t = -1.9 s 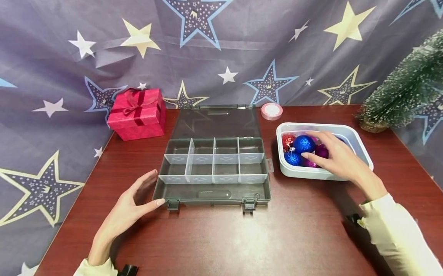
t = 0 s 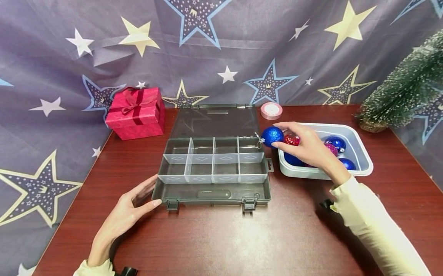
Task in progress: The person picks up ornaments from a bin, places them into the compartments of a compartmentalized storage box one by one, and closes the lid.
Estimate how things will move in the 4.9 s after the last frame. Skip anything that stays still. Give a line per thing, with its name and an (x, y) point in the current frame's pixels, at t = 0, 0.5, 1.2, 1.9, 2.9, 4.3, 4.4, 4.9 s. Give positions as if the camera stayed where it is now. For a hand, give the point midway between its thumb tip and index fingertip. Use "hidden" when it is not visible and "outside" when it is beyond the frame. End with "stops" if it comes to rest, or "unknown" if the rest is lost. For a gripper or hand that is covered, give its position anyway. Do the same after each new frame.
blue glitter ball ornament: (272, 136) (261, 138) (252, 144) (250, 148) stops
magenta glitter ball ornament: (330, 150) (330, 150) (330, 150) (330, 150) (330, 150) (325, 148) (323, 146) (313, 141)
right hand: (269, 136) (257, 138) (255, 139) (283, 135) (321, 148) (320, 146) (320, 145) (311, 139)

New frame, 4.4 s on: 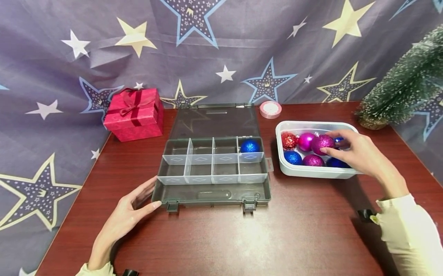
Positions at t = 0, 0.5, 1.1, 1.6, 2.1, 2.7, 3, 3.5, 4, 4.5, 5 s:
magenta glitter ball ornament: (323, 145) (312, 140) (293, 136) (275, 135) (256, 134) (240, 134) (234, 136) (224, 148) stops
right hand: (320, 144) (311, 138) (291, 134) (273, 134) (253, 132) (237, 132) (230, 134) (226, 135) (238, 134) (266, 131) (302, 134)

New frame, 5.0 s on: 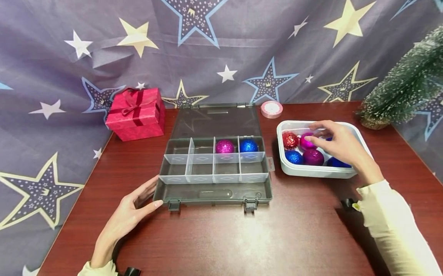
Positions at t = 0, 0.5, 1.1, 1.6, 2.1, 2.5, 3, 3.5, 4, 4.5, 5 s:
smooth pink ball ornament: (308, 140) (308, 140) (309, 140) (309, 140) (311, 138) (305, 134) (289, 134) (270, 134) (252, 131) (235, 133) (221, 134)
right hand: (303, 134) (307, 138) (303, 138) (301, 138) (306, 136) (301, 133) (288, 132) (267, 133) (248, 130) (230, 131) (216, 132)

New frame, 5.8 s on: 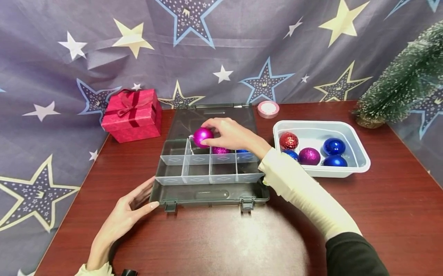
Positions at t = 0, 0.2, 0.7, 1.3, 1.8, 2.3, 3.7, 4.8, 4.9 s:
smooth pink ball ornament: (203, 138) (203, 138) (198, 149) stops
red sequin ball ornament: (289, 141) (289, 141) (289, 141) (289, 141) (289, 141) (289, 141) (286, 139) (286, 132) (286, 131)
right hand: (198, 136) (199, 137) (203, 137) (230, 133) (263, 128) (286, 133) (281, 140) (286, 131) (286, 130)

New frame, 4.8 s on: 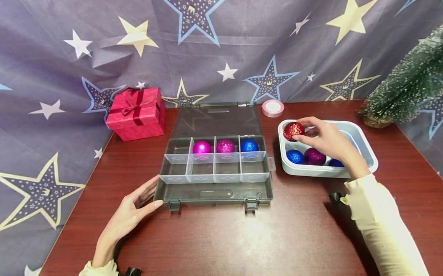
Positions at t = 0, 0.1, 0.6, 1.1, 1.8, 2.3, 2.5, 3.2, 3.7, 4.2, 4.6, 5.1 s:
red sequin ball ornament: (293, 131) (294, 130) (288, 125) (275, 124) (254, 124) (240, 126) (233, 126) (217, 129) (204, 132) (195, 134) (187, 135) (183, 138)
right hand: (291, 131) (292, 130) (286, 125) (272, 124) (251, 124) (237, 126) (230, 126) (213, 129) (201, 130) (191, 133) (184, 134) (179, 138)

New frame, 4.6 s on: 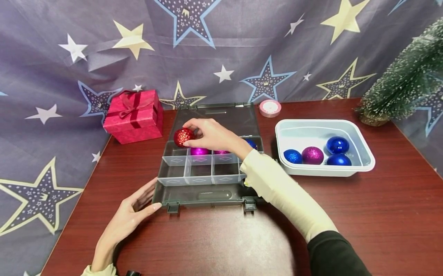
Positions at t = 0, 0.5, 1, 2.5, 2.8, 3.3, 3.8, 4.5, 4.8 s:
red sequin ball ornament: (183, 137) (180, 140) (178, 140) (180, 150) stops
right hand: (180, 136) (176, 140) (176, 140) (228, 141) (250, 140) (281, 138) (303, 144) (309, 151) (307, 152)

